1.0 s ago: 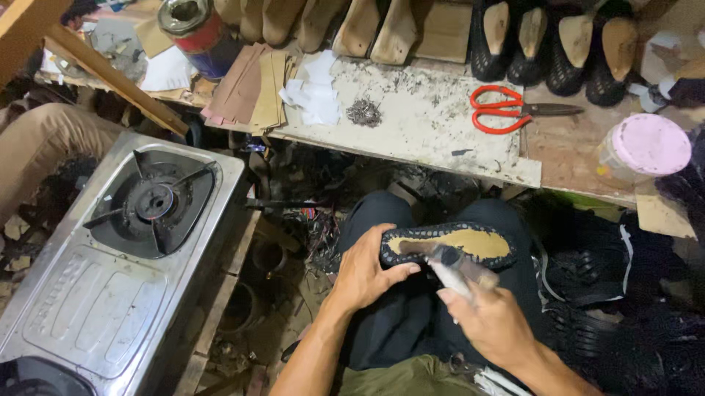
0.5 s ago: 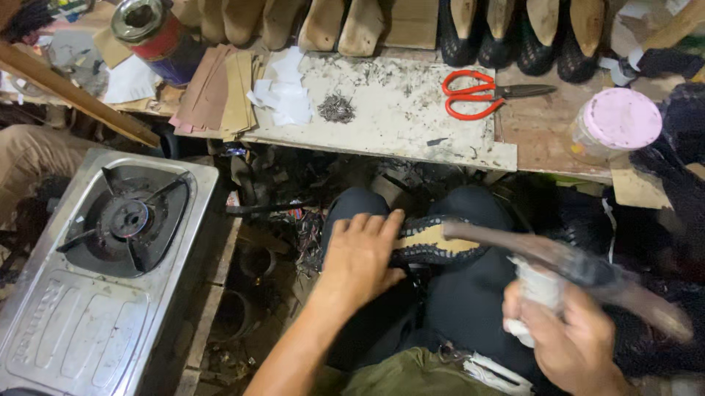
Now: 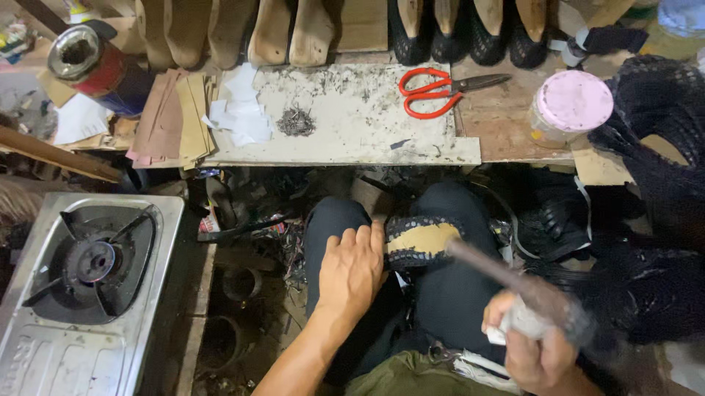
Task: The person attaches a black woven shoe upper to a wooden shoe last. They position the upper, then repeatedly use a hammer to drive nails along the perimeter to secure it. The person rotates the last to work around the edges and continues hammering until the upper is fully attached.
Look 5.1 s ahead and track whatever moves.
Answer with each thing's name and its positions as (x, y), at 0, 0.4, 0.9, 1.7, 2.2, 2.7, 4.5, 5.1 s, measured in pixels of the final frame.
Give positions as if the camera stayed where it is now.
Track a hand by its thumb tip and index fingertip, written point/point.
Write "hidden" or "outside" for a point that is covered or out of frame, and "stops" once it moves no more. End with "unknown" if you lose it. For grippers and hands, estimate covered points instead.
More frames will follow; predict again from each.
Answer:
wooden last with black woven shoe upper: (405, 243) (407, 248) (399, 243) (404, 253) (438, 311) (417, 268) (400, 259) (400, 259)
hammer with white wrapped handle: (531, 310) (603, 308) (487, 297) (486, 258) (481, 143) (457, 113) stops
long pink strip: hidden hidden hidden hidden hidden hidden (47, 236) (74, 225)
left hand: (374, 255)/(375, 223) (373, 264)/(372, 228) (379, 278)/(369, 231) (370, 271)/(369, 230) (417, 359)/(409, 292) (381, 285)/(371, 243) (58, 270)/(42, 282) (75, 262)/(63, 268)
right hand: (498, 314)/(488, 293) (561, 325)/(546, 281) (484, 321)/(483, 289) (480, 285)/(482, 268) (487, 182)/(490, 144) (470, 174)/(473, 146) (414, 244)/(413, 234) (426, 237)/(424, 227)

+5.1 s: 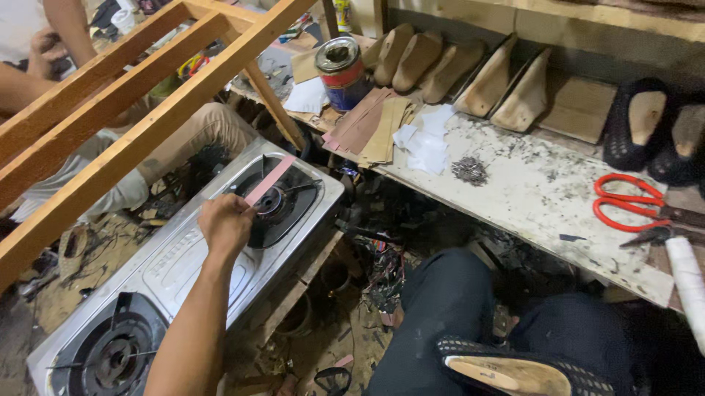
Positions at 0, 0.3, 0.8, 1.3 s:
wooden last with black woven shoe upper: (521, 372) (521, 372) (512, 378) (537, 342)
long pink strip: (269, 181) (333, 218) (573, 377) (552, 359)
left hand: (254, 207)/(247, 208) (309, 252)/(295, 254) outside/(462, 384) (477, 318)/(484, 302)
right hand: (545, 361)/(545, 349) (542, 359)/(541, 346) (630, 369)/(628, 353) (628, 392)/(621, 372)

